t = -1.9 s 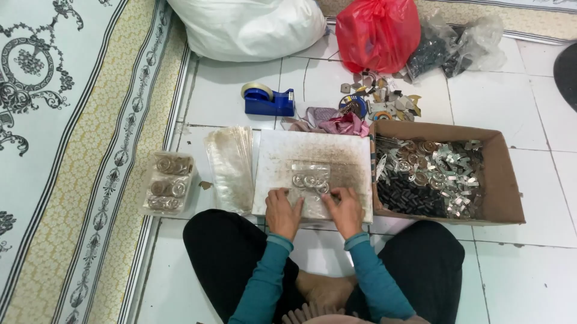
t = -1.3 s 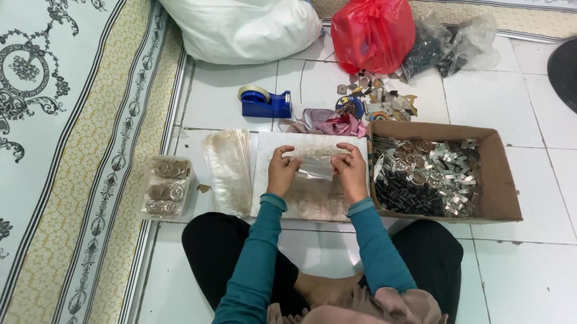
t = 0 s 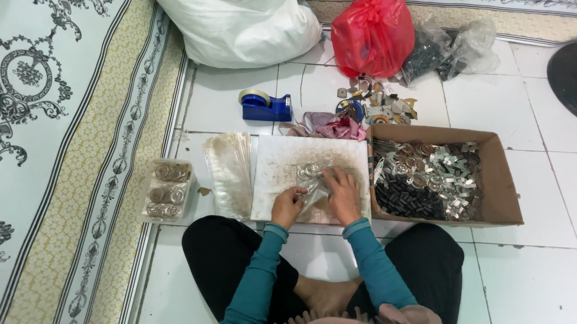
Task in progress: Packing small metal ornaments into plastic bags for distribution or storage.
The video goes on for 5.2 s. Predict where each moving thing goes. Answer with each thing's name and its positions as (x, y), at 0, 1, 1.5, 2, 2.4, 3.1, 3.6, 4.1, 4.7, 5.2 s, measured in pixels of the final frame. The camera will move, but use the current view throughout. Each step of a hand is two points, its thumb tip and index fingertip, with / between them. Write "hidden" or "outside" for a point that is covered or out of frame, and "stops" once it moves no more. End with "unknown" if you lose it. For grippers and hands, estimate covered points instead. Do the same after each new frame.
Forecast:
left hand: (301, 202)/(306, 193) (306, 201)/(320, 191) (305, 200)/(307, 199) (317, 211)/(317, 195) (322, 219)/(318, 195) (318, 210)/(319, 189) (316, 224)/(316, 199) (315, 219)/(318, 202) (313, 213)/(312, 203) (302, 194)/(300, 196)
right hand: (335, 192)/(323, 171) (339, 203)/(325, 191) (328, 201)/(331, 187) (325, 200)/(332, 183) (315, 207)/(320, 189) (315, 203)/(319, 185) (316, 222)/(319, 197) (320, 215)/(318, 201) (324, 207)/(323, 205) (328, 190)/(329, 191)

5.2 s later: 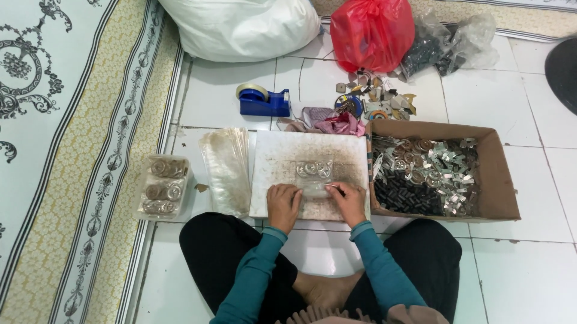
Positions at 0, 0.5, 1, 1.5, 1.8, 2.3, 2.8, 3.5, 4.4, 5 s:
left hand: (300, 191)/(299, 192) (296, 188)/(296, 179) (313, 198)/(313, 185) (302, 190)/(309, 182) (299, 171)/(300, 169) (318, 187)/(318, 172) (320, 191)/(319, 172) stops
right hand: (327, 187)/(328, 188) (322, 179)/(326, 180) (317, 193)/(318, 182) (322, 189)/(320, 179) (323, 175)/(327, 167) (324, 171)/(329, 162) (315, 177)/(315, 162) (314, 179)/(317, 162) (317, 176)/(318, 162) (298, 98)/(291, 97)

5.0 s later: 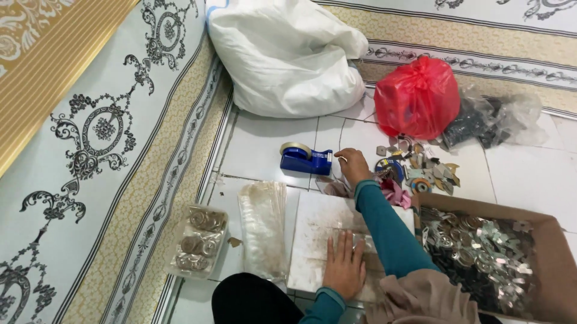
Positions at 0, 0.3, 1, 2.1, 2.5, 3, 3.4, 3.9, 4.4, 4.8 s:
clear plastic bag of metal rings: (355, 243) (354, 241) (355, 242) (359, 243) (358, 242) (357, 241) (360, 238) (356, 234) stops
piece of clear tape: hidden hidden hidden (339, 156) (336, 160) (346, 162) (350, 167) (362, 231) stops
left hand: (366, 264)/(363, 241) (368, 263)/(362, 240) (370, 266)/(364, 239) (365, 264)/(363, 239) (365, 260)/(363, 238) (366, 265)/(363, 240) (365, 263)/(363, 235) (364, 257)/(363, 234) (364, 257)/(356, 230) (363, 260)/(355, 230)
right hand: (341, 159)/(335, 156) (326, 152)/(325, 152) (327, 152)/(325, 154) (342, 156)/(345, 157) (336, 158)/(340, 163) (346, 159)/(350, 163) (355, 168)/(354, 164) (366, 237)/(368, 228) (359, 235)/(363, 226) (356, 233)/(363, 228)

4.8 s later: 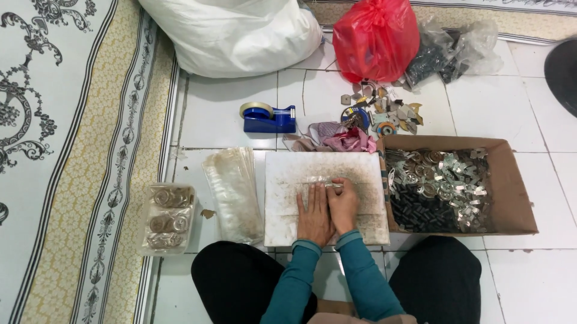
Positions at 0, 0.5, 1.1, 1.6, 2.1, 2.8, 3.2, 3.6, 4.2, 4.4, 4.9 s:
clear plastic bag of metal rings: (325, 187) (321, 188) (323, 192) (329, 191) (330, 195) (330, 201) (280, 236) (207, 246) (153, 254) (155, 250) (161, 249)
left hand: (335, 213)/(324, 186) (336, 212)/(325, 186) (334, 209)/(328, 189) (333, 208)/(330, 190) (327, 203)/(328, 189) (323, 199)/(324, 190) (281, 213)/(277, 207) (203, 217)/(208, 219) (144, 233)/(143, 229) (155, 234)/(151, 231) (171, 233)/(156, 231)
right hand: (327, 189)/(333, 183) (325, 185)/(338, 181) (334, 174)/(345, 165) (334, 205)/(332, 190) (332, 205)/(330, 190) (333, 192)/(335, 191) (291, 214)/(284, 207) (226, 229)/(225, 220) (190, 234)/(182, 229) (188, 234)/(181, 230) (193, 235)/(186, 227)

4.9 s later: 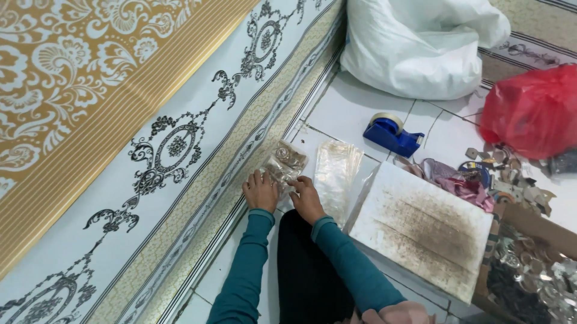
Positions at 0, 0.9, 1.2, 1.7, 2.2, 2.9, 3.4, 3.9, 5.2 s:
round metal ring ornament: hidden hidden hidden hidden hidden (528, 267) (528, 263) (531, 263) (425, 199)
left hand: (275, 181)/(266, 173) (482, 240)/(481, 229) (527, 280)/(530, 273) (511, 272)/(504, 266) (513, 275)/(513, 267) (517, 268)/(518, 263) (520, 264)/(515, 256) (520, 261)/(518, 257) (418, 197)/(419, 182)
right hand: (293, 191)/(289, 182) (511, 254)/(514, 245) (566, 298)/(568, 288) (514, 277)/(516, 275) (519, 281)/(522, 278) (541, 272)/(546, 265) (524, 267)/(542, 260) (533, 267)/(549, 261) (431, 201)/(442, 201)

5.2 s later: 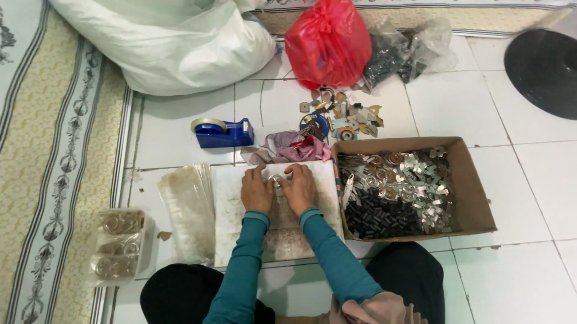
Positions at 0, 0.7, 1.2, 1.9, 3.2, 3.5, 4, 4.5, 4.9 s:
left hand: (271, 181)/(264, 167) (371, 190)/(374, 184) (367, 191)/(369, 184) (364, 193)/(366, 182) (275, 198)/(273, 188) (275, 195)/(274, 185) (284, 188)/(285, 180) (379, 184)/(379, 181) (372, 189)/(372, 185)
right hand: (279, 180)/(288, 174) (387, 185)/(391, 183) (378, 189)/(374, 178) (373, 184)/(377, 179) (283, 191)/(283, 186) (285, 187)/(285, 186) (302, 183)/(301, 182) (395, 178)/(396, 175) (381, 181)/(387, 172)

